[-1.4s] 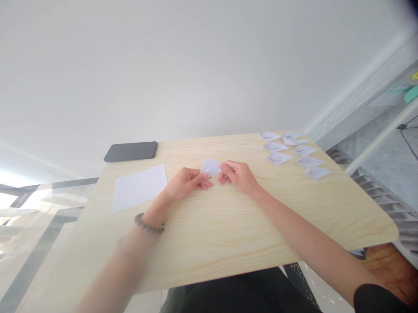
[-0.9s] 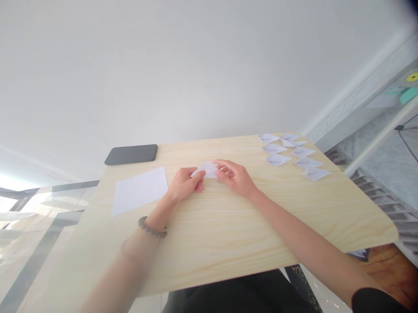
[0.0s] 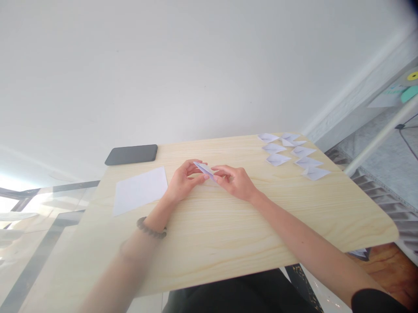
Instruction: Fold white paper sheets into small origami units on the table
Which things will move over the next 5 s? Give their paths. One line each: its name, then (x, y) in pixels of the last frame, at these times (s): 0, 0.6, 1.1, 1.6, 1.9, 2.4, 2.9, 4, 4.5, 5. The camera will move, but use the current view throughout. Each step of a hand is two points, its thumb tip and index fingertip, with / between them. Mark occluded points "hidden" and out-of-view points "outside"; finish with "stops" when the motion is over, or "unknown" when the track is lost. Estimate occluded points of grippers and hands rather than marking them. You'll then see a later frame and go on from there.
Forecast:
folded white origami paper: (206, 171) (211, 173) (210, 178) (209, 182) (211, 185) (213, 184) (211, 185) stops
left hand: (208, 177)/(204, 165) (211, 179)/(207, 167) (206, 167)/(216, 171) (208, 169)/(214, 175) (210, 172)/(210, 185) (210, 172)/(214, 180) (210, 174)/(212, 178) (211, 175)/(211, 180) (211, 177)/(210, 180) (212, 176)/(212, 177)
right hand: (217, 179)/(212, 170) (218, 174)/(222, 180) (215, 180)/(213, 179) (219, 181)/(222, 183) (217, 184)/(214, 180) (217, 183)/(218, 180) (222, 183)/(217, 181) (218, 181)/(227, 190) stops

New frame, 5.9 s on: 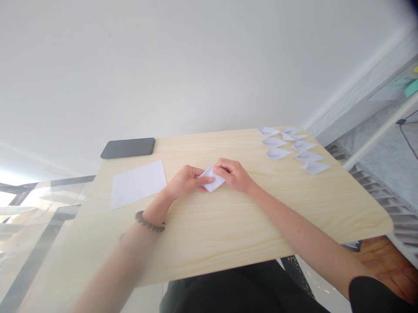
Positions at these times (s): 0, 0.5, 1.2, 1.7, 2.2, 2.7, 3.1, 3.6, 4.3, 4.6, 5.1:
folded white origami paper: (211, 179) (212, 181) (211, 178) (207, 171) (208, 176) (208, 180) (207, 176) (210, 179) (208, 175) (207, 172) (209, 171)
left hand: (214, 181)/(213, 184) (216, 179)/(210, 187) (211, 169)/(216, 181) (215, 176)/(215, 179) (209, 169)/(212, 177) (210, 168)/(211, 174) (208, 180)/(210, 167) (208, 182)/(210, 173) (210, 185)/(212, 170) (209, 182)/(212, 174) (200, 172)/(203, 171)
right hand: (215, 169)/(219, 177) (214, 172)/(216, 178) (214, 167)/(213, 174) (214, 167)/(216, 173) (214, 171)/(219, 179) (213, 177)/(219, 182) (213, 174)/(216, 175) (220, 177)/(214, 177) (217, 179)/(213, 179) (217, 178)/(210, 177) (217, 168)/(215, 171)

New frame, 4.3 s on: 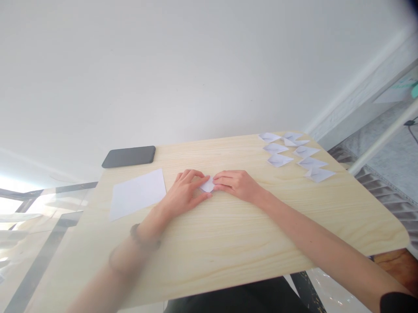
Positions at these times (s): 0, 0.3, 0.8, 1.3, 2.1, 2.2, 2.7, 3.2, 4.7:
folded white origami paper: (208, 184) (207, 181) (209, 180) (209, 178) (209, 177) (208, 177) (206, 173) (204, 168) (202, 173)
left hand: (210, 195)/(212, 179) (209, 192)/(212, 183) (200, 181)/(204, 180) (204, 178)/(203, 178) (202, 175)/(203, 172) (202, 174)/(203, 173) (199, 173)/(201, 167) (201, 168)/(197, 164) (202, 169)/(204, 172)
right hand: (217, 189)/(213, 188) (218, 188)/(211, 186) (217, 177)/(216, 180) (214, 171)/(221, 177) (214, 170)/(220, 175) (214, 170)/(220, 175) (212, 171)/(217, 170) (207, 164)/(209, 161) (206, 173)/(210, 178)

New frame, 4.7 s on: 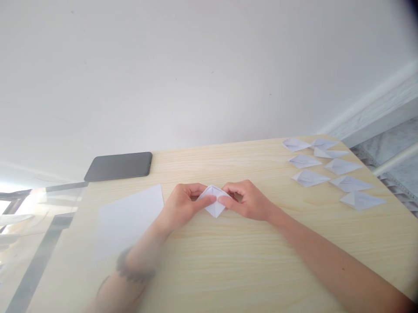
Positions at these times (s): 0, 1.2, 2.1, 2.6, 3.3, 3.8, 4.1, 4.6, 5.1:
folded white origami paper: (215, 200) (214, 208) (212, 193) (215, 208) (211, 201) (210, 186) (211, 187) (213, 188) (212, 182)
left hand: (216, 197)/(217, 197) (212, 192)/(213, 203) (207, 188)/(209, 190) (215, 197)/(217, 202) (212, 198)/(211, 201) (209, 192)/(207, 183) (209, 195)/(208, 188) (206, 192)/(212, 191) (206, 192)/(210, 187)
right hand: (221, 201)/(225, 205) (223, 202)/(242, 209) (224, 198)/(235, 204) (225, 205)/(238, 209) (224, 195)/(224, 199) (222, 197)/(224, 203) (223, 196)/(228, 206) (229, 189)/(222, 190) (223, 189)/(221, 191)

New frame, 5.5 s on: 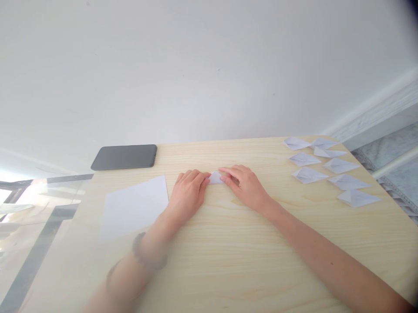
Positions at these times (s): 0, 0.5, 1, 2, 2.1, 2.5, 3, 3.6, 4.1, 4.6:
folded white origami paper: (215, 177) (215, 177) (216, 178) (215, 186) (215, 185) (216, 181) (215, 183) (217, 183) (213, 179) (217, 180)
left hand: (208, 181)/(211, 179) (209, 181)/(210, 173) (210, 185)/(215, 180) (212, 188)/(214, 188) (210, 188)/(213, 188) (209, 186)/(211, 186) (213, 188)/(216, 182) (210, 187)/(213, 185) (206, 184)/(208, 182) (206, 185)/(211, 181)
right hand: (224, 178)/(218, 173) (224, 177)/(220, 176) (226, 184)/(219, 182) (226, 188)/(217, 188) (227, 185)/(219, 186) (230, 181)/(224, 180) (226, 185)/(220, 184) (228, 187)/(215, 182) (232, 183)/(222, 168) (232, 179)/(225, 179)

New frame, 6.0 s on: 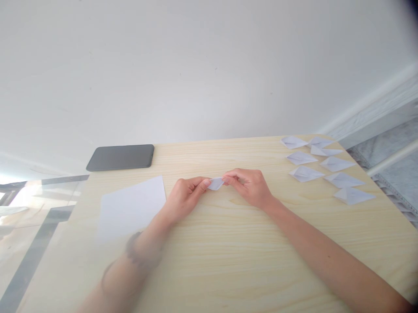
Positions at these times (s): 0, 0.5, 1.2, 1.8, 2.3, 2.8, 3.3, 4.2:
folded white origami paper: (215, 183) (212, 187) (209, 176) (215, 179) (218, 180) (213, 182) (214, 181) (217, 184)
left hand: (210, 183)/(215, 189) (215, 189)/(213, 192) (210, 177)/(213, 177) (212, 182)/(214, 176) (218, 188)/(214, 171) (210, 186)/(213, 176) (210, 184)/(208, 168) (213, 183)/(214, 178)
right hand: (225, 180)/(223, 182) (222, 188)/(223, 189) (220, 192)/(219, 187) (222, 187)/(219, 177) (222, 185)/(225, 187) (221, 189)/(220, 187) (226, 182)/(219, 181) (224, 180)/(222, 179)

